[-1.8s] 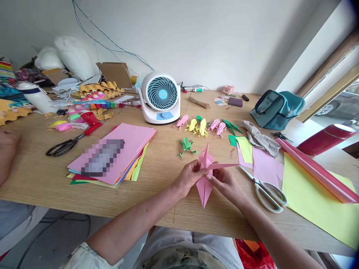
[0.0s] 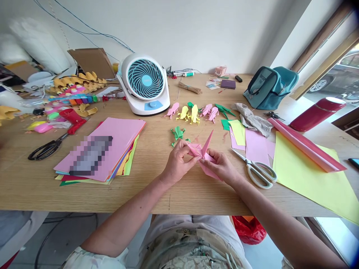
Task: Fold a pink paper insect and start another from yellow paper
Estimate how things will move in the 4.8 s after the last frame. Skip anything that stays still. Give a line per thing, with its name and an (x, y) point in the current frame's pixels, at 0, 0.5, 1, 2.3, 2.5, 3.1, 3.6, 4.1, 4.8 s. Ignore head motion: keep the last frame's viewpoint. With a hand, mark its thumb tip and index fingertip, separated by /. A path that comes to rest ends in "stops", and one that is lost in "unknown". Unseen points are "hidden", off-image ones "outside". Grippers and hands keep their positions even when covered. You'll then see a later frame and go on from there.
left hand: (200, 157)/(198, 155) (200, 158)/(202, 159) (196, 157)/(197, 162) (199, 161)/(196, 164) (198, 161)/(196, 163) (201, 158)/(196, 163) (207, 159)/(203, 154) (202, 151)/(197, 156) (208, 154)/(202, 154)
right hand: (200, 159)/(201, 161) (204, 160)/(206, 163) (202, 162)/(206, 165) (198, 161)/(198, 162) (199, 160)/(198, 162) (202, 157)/(201, 160) (206, 153)/(203, 155) (204, 154)/(200, 157) (208, 154)/(209, 158)

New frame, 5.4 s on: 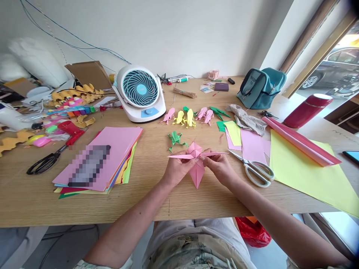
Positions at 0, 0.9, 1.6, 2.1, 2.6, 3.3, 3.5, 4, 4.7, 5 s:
pink origami insect: (196, 160) (187, 154) (183, 153) (194, 160) (194, 159) (196, 162) (196, 163) (193, 160) (190, 161) (190, 159)
left hand: (201, 158)/(198, 159) (191, 149)/(187, 152) (185, 147)/(181, 149) (198, 155)/(194, 155) (198, 153)/(194, 154) (201, 159)/(199, 159) (202, 158)/(199, 161) (200, 156)/(197, 157) (198, 156)/(190, 162) (196, 155)/(191, 158)
right hand: (201, 157)/(200, 161) (190, 171)/(191, 179) (199, 162)/(204, 173) (192, 168)/(198, 176) (189, 172)/(196, 172) (199, 155)/(201, 161) (199, 155)/(200, 160) (206, 151)/(201, 162) (207, 151)/(207, 160) (212, 147)/(214, 155)

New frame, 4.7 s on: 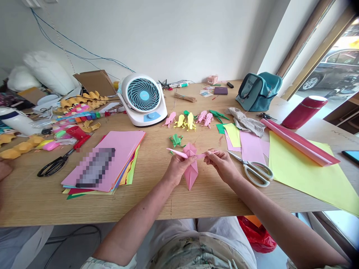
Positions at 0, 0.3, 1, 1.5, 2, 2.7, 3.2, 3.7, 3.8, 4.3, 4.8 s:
pink origami insect: (191, 161) (190, 160) (187, 157) (189, 156) (199, 160) (201, 158) (195, 162) (192, 164) (191, 162) (189, 162) (192, 163)
left hand: (198, 157)/(191, 162) (196, 156)/(192, 159) (191, 153)/(187, 157) (192, 156)/(186, 153) (191, 161)/(193, 166) (202, 168)/(200, 162) (198, 160)/(193, 157) (200, 162)/(196, 164) (197, 159)/(195, 161) (197, 159)/(194, 160) (198, 160)/(192, 166)
right hand: (207, 152)/(207, 161) (211, 148)/(214, 156) (203, 155)/(202, 159) (201, 160)/(200, 164) (201, 160)/(198, 166) (200, 162)/(196, 162) (200, 163)/(195, 162) (201, 161)/(202, 162) (202, 160)/(200, 159) (205, 156)/(203, 154) (202, 158)/(203, 160)

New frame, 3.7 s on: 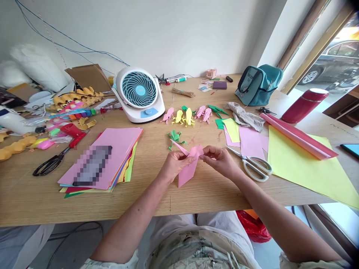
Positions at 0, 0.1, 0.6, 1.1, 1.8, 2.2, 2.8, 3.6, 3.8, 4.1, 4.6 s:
pink origami insect: (191, 161) (189, 159) (188, 159) (191, 160) (190, 158) (190, 152) (199, 162) (193, 154) (192, 155) (192, 157) (191, 159)
left hand: (198, 159)/(194, 160) (196, 156)/(193, 157) (195, 155)/(192, 156) (196, 156)/(191, 162) (193, 156)/(195, 156) (196, 156)/(189, 163) (198, 161)/(203, 157) (199, 155)/(197, 157) (200, 155)/(199, 153) stops
right hand: (200, 157)/(201, 159) (200, 156)/(199, 155) (204, 152)/(201, 150) (201, 154)/(202, 156) (204, 157)/(204, 159) (205, 153)/(202, 153) (203, 151)/(206, 141) (204, 149)/(205, 149) (204, 150)/(204, 148) (204, 152)/(202, 150) (204, 152)/(202, 151)

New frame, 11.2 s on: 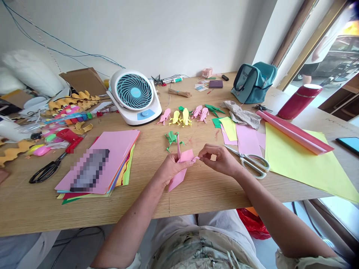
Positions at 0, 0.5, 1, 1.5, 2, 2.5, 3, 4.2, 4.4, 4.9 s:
pink origami insect: (182, 164) (183, 162) (185, 162) (184, 162) (185, 161) (188, 163) (188, 162) (192, 162) (194, 161) (195, 163)
left hand: (196, 163)/(194, 162) (197, 162)/(193, 164) (198, 160)/(195, 159) (197, 157)/(193, 159) (197, 157)/(193, 160) (200, 160)/(198, 157) (199, 158)/(197, 153) (197, 156)/(194, 153) (190, 150)/(189, 149) (188, 150)/(186, 152)
right hand: (201, 158)/(198, 160) (198, 159)/(194, 156) (200, 155)/(195, 147) (201, 154)/(197, 140) (198, 151)/(200, 156) (200, 150)/(207, 158) (196, 154)/(197, 156) (196, 156)/(201, 156) (198, 153)/(204, 155) (194, 159)/(198, 158)

